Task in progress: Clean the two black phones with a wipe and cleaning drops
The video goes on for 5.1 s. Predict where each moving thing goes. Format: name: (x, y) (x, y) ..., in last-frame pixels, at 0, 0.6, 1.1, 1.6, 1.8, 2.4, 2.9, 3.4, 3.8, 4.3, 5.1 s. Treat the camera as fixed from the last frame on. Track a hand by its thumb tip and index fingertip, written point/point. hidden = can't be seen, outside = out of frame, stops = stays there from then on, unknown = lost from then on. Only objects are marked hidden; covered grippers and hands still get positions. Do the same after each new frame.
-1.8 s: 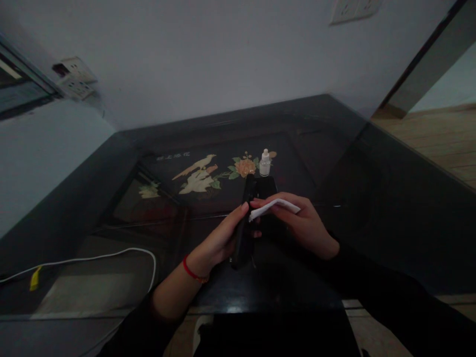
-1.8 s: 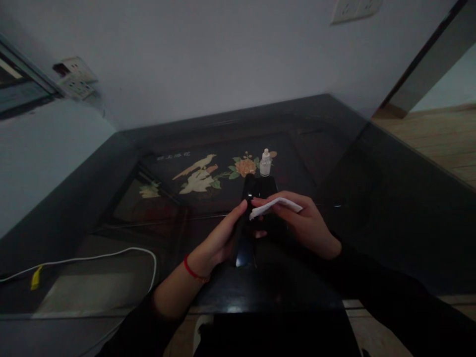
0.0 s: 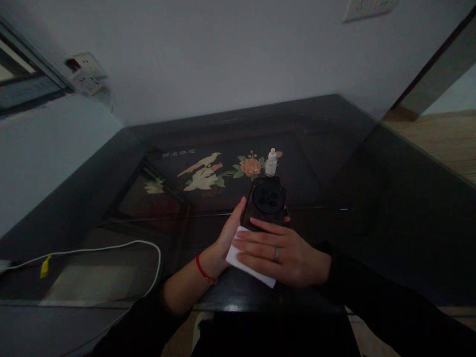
black phone case with charm: (263, 220) (250, 213) (245, 210) (250, 214) (263, 225) (247, 212) (244, 207) (248, 211) (260, 219) (262, 226) (263, 227)
folded white wipe: (249, 259) (262, 233) (274, 216) (291, 190) (289, 189) (274, 217) (270, 230) (272, 219) (263, 235) (273, 228) (285, 201)
left hand: (248, 201)/(276, 207) (239, 194)/(262, 192) (233, 190)/(256, 187) (235, 191)/(265, 189) (248, 200)/(281, 207) (234, 192)/(256, 188) (231, 189)/(261, 188) (236, 192)/(260, 189) (246, 199)/(268, 203) (252, 202)/(272, 203) (250, 202)/(274, 202)
right hand: (258, 257)/(240, 252) (267, 241)/(249, 235) (276, 231)/(257, 222) (291, 195)/(279, 183) (293, 193)/(277, 181) (278, 220)/(264, 212) (276, 240)/(259, 230) (276, 230)/(260, 220) (274, 240)/(253, 233) (280, 236)/(260, 225) (290, 207)/(275, 194)

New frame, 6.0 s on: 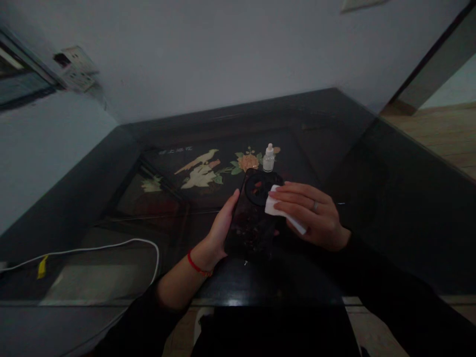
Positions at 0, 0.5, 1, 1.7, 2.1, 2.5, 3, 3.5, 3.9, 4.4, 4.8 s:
black phone case with charm: (255, 213) (255, 215) (262, 227) (264, 217) (257, 214) (246, 203) (242, 200) (241, 202) (246, 213) (240, 204) (234, 200)
folded white wipe: (283, 209) (278, 214) (259, 225) (249, 243) (247, 259) (252, 247) (268, 210) (264, 221) (291, 185) (271, 214) (264, 244)
left hand: (241, 193)/(265, 192) (244, 194)/(268, 194) (246, 193)/(270, 200) (242, 192)/(268, 194) (237, 189)/(265, 188) (225, 184)/(254, 180) (223, 183)/(254, 182) (228, 184)/(254, 181) (235, 188)/(263, 184) (232, 189)/(254, 183) (224, 185)/(243, 178)
right hand: (281, 216)/(271, 207) (278, 223)/(265, 210) (269, 226)/(248, 217) (259, 243)/(240, 236) (258, 254)/(239, 249) (262, 246)/(244, 240) (270, 225)/(252, 216) (275, 223)/(256, 212) (289, 193)/(275, 175) (279, 227)/(258, 210) (275, 249)/(255, 237)

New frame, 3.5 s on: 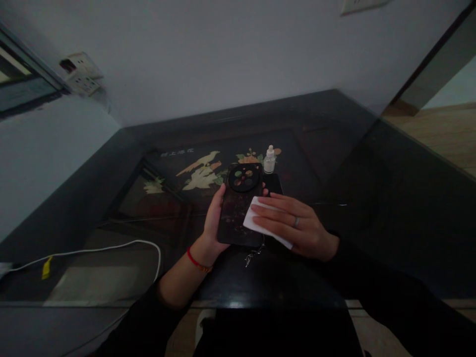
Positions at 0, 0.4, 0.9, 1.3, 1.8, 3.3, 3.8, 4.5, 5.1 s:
black phone case with charm: (242, 203) (247, 214) (241, 205) (235, 201) (246, 208) (251, 226) (258, 218) (235, 202) (224, 196)
folded white wipe: (265, 222) (291, 187) (271, 216) (265, 245) (242, 248) (274, 198) (297, 182) (291, 186) (289, 181)
left hand: (229, 185)/(255, 182) (236, 189)/(263, 185) (233, 190)/(255, 184) (225, 187)/(244, 179) (229, 189)/(258, 182) (249, 202)/(280, 215) (242, 193)/(275, 195) (222, 184)/(245, 181) (228, 196)/(236, 194)
right hand: (276, 224)/(256, 213) (290, 195)/(276, 176) (280, 228)/(258, 212) (276, 251)/(256, 239) (253, 264)/(231, 258) (276, 206)/(258, 198) (299, 180)/(282, 178) (294, 183)/(278, 181) (293, 178)/(280, 178)

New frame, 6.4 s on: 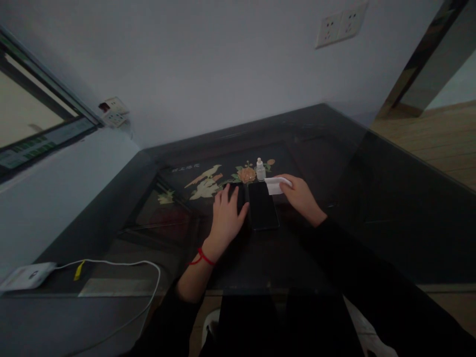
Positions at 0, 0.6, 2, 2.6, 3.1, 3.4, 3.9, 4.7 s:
black phone case with charm: (234, 200) (224, 196) stops
dark blue smartphone: (263, 205) (263, 207) (265, 216) (263, 212) (260, 210) (254, 204) (251, 202) (239, 195)
folded white wipe: (277, 184) (278, 191) (265, 195) (253, 214) (255, 207) (249, 221) (254, 210) (261, 207)
left hand: (249, 203)/(242, 188) (256, 201)/(251, 187) (245, 202)/(257, 195) (238, 199)/(252, 192) (236, 197)/(249, 187) (230, 194)/(243, 185) (228, 193)/(239, 183) (220, 188)/(231, 178)
right hand: (282, 185)/(272, 180) (278, 188)/(273, 188) (270, 198)/(254, 192) (262, 212)/(246, 207) (264, 205)/(249, 199) (257, 222)/(241, 219) (260, 214)/(243, 209) (263, 214)/(245, 209)

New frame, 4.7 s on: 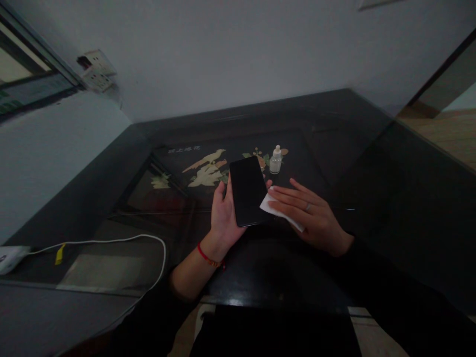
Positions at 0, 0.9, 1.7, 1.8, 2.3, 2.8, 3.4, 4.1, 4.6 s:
dark blue smartphone: (250, 191) (284, 217) (275, 217) (274, 217) (270, 213) (266, 215) (259, 217) (273, 230) (272, 223)
folded white wipe: (280, 210) (267, 254) (293, 192) (280, 210) (285, 209) (286, 220) (293, 195) (295, 194) (265, 251)
left hand: (227, 181)/(241, 168) (254, 196)/(277, 193) (252, 191)/(274, 183) (251, 191)/(273, 183) (250, 190)/(267, 180) (256, 194)/(273, 188) (253, 192)/(283, 203) (263, 202)/(286, 202) (251, 196)/(284, 204)
right hand: (281, 219)/(261, 212) (268, 256)/(251, 247) (297, 197)/(281, 185) (286, 216)/(266, 206) (289, 217)/(269, 207) (295, 229)/(271, 216) (292, 198)/(279, 185) (295, 196)/(281, 186) (272, 260)/(249, 251)

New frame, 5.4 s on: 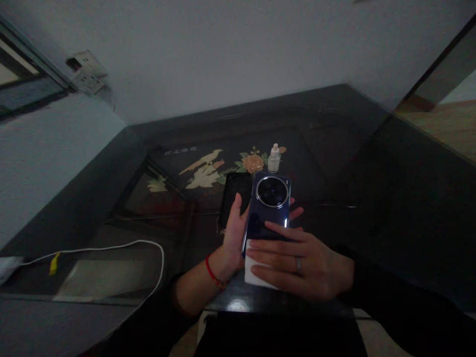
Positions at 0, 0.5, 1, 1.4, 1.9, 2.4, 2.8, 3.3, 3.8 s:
dark blue smartphone: (267, 220) (269, 219) (267, 216) (259, 212) (258, 212) (255, 212) (265, 218) (275, 240) (261, 213)
folded white wipe: (263, 267) (260, 263) (266, 260) (275, 221) (278, 221) (271, 239) (299, 199) (284, 200) (292, 200)
left hand: (240, 192)/(284, 194) (246, 193)/(283, 192) (246, 195)/(287, 194) (241, 192)/(277, 188) (239, 190)/(273, 185) (239, 190)/(270, 187) (250, 195)/(283, 194) (265, 202)/(296, 209) (241, 189)/(272, 186)
right hand: (273, 277)/(255, 273) (270, 275)/(248, 269) (272, 271)/(250, 265) (285, 233)/(264, 224) (288, 232)/(267, 223) (283, 247)/(266, 238) (303, 198)/(284, 184) (294, 209)/(274, 200) (298, 209)/(278, 199)

